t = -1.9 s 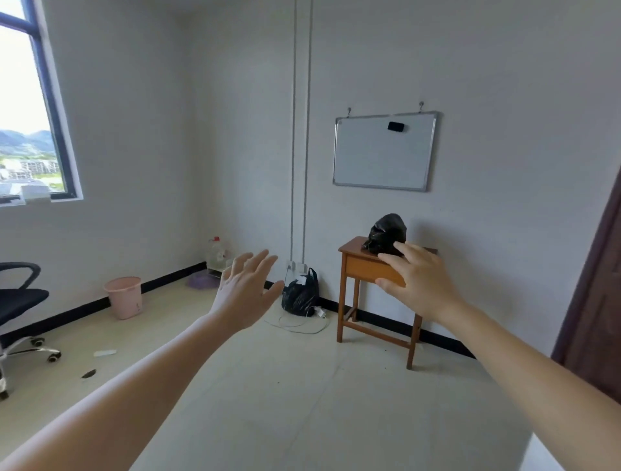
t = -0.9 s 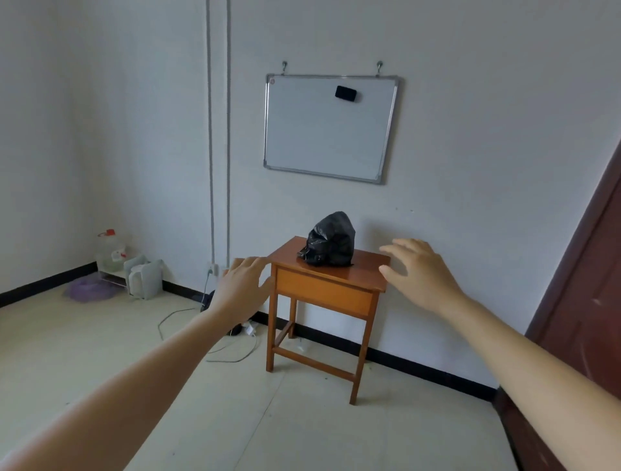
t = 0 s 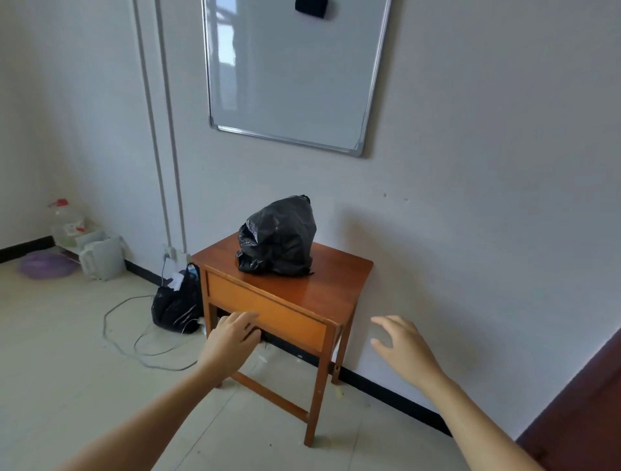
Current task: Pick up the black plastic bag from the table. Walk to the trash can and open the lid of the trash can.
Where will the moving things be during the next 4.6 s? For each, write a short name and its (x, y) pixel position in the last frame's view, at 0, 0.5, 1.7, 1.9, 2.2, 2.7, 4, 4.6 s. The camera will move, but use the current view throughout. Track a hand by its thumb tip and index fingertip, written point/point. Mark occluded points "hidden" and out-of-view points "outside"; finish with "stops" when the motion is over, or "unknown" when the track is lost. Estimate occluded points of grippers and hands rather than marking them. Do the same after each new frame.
black plastic bag: (278, 238) (278, 238) (288, 236) (282, 236) (256, 235) (149, 257) outside outside
left hand: (257, 328)/(258, 309) (282, 282)/(274, 271) (279, 237)/(268, 232) (261, 236)/(261, 238) (223, 231)/(223, 235) (109, 275)/(109, 273) outside outside
right hand: (371, 334)/(369, 313) (357, 283)/(352, 271) (295, 229)/(293, 226) (288, 224)/(288, 226) (255, 212)/(258, 218) (135, 221)/(127, 218) outside outside

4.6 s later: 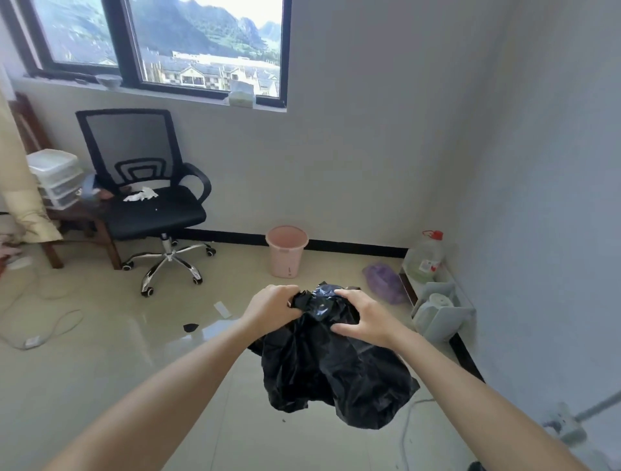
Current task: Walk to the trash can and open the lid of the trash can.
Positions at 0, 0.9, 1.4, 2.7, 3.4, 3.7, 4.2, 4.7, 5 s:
black plastic bag: (332, 357) (294, 225) (315, 227) (297, 272) (291, 266) stops
pink trash can ring lid: (287, 238) (287, 238) (287, 238) (287, 238) (287, 238) (287, 228) (290, 210) stops
left hand: (297, 308)/(293, 306) (279, 214)/(276, 212) (303, 214)/(300, 211) (285, 254)/(280, 254) (276, 250)/(275, 249) stops
right hand: (331, 325)/(334, 289) (300, 218)/(297, 213) (318, 217)/(316, 217) (302, 250)/(298, 248) (288, 252)/(284, 246) (288, 235)/(288, 235) (292, 200)/(292, 200) (303, 205)/(299, 193) (298, 208)/(301, 195)

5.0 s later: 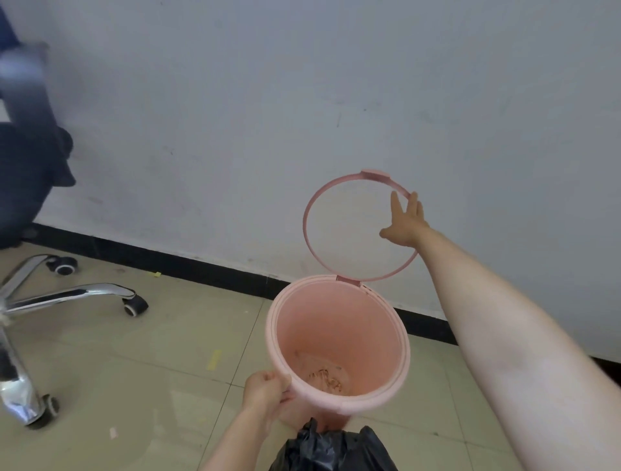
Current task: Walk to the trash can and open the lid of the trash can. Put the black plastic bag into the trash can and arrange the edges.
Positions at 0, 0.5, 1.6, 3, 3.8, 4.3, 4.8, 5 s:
black plastic bag: (332, 452) (332, 452) outside outside outside (315, 433) (371, 421) (383, 451)
left hand: (285, 380)/(289, 383) (286, 379)/(286, 381) (358, 469)/outside (307, 348)/(305, 308) (272, 269)/(285, 268) (226, 273)/(251, 271) (250, 296)/(280, 275) (265, 298)/(279, 266)
right hand: (385, 232)/(397, 191) (394, 287)/(396, 242) outside (475, 270)/(472, 266) (443, 294)/(451, 294) (377, 380)/(368, 377) (467, 387)/(473, 377) outside/(478, 461)

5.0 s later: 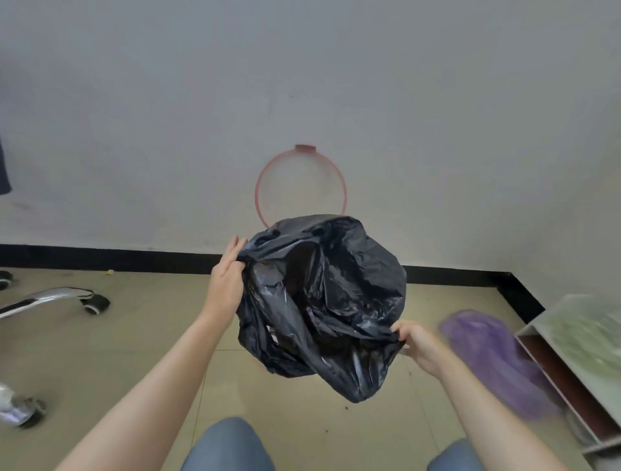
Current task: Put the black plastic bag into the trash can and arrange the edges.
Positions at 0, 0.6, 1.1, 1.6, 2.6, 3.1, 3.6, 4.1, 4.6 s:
black plastic bag: (322, 301) (318, 335) (314, 321) (325, 323) (308, 327) (297, 319) (299, 320) (300, 306) (305, 302)
left hand: (237, 261)/(243, 236) (277, 303)/(277, 294) (281, 282)/(285, 284) (312, 314)/(296, 279) (271, 302)/(279, 295) (287, 269)/(275, 282) (246, 300)/(242, 263) (259, 280)/(239, 250) (255, 301)/(217, 289)
right hand: (402, 343)/(393, 336) (336, 295)/(345, 283) (340, 277)/(339, 273) (330, 306)/(331, 279) (314, 285)/(313, 281) (317, 297)/(318, 307) (303, 277)/(298, 265) (353, 259)/(346, 255) (350, 250)/(363, 237)

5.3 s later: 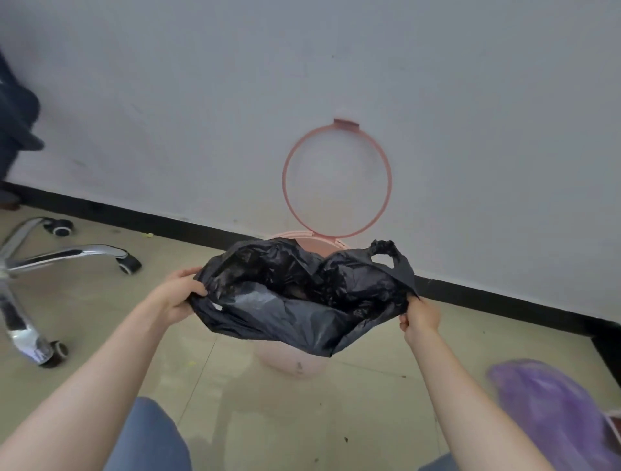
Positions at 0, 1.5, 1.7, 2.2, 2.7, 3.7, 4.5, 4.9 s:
black plastic bag: (306, 295) (283, 319) (287, 322) (280, 331) (288, 317) (291, 326) (279, 333) (275, 324)
left hand: (204, 294)/(208, 272) (218, 319)/(221, 317) (211, 332)/(218, 327) (197, 334)/(164, 313) (252, 328)/(245, 285) (248, 332)/(222, 287) (235, 270)/(235, 267) (232, 244)/(232, 245)
right hand: (407, 298)/(405, 299) (366, 364)/(357, 353) (371, 360)/(367, 347) (366, 380)/(390, 376) (341, 301)/(359, 289) (382, 345)/(377, 335) (329, 305)/(333, 279) (324, 306)/(328, 277)

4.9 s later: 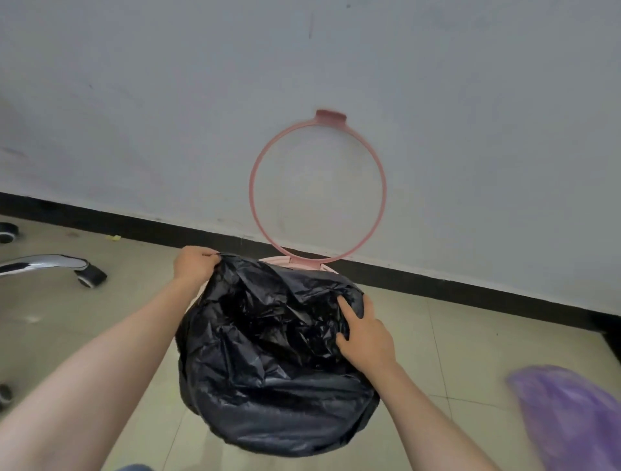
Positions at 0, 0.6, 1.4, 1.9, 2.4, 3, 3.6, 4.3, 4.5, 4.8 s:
black plastic bag: (278, 354) (275, 363) (267, 364) (266, 358) (268, 359) (279, 355) (264, 360) (269, 356) (270, 364) (278, 358)
left hand: (219, 256)/(219, 256) (263, 274)/(256, 255) (242, 299)/(246, 280) (221, 351)/(214, 306) (194, 363)/(194, 295) (198, 364)/(190, 296) (198, 363)/(194, 298) (230, 372)/(224, 337) (254, 335)/(266, 295) (259, 294)/(268, 254)
right hand: (337, 329)/(339, 292) (346, 337)/(336, 296) (312, 317)/(333, 283) (270, 417)/(281, 407) (279, 353)/(267, 327) (256, 386)/(243, 355) (285, 388)/(289, 374) (316, 384)/(327, 349) (296, 346)/(293, 317) (311, 306)/(297, 272)

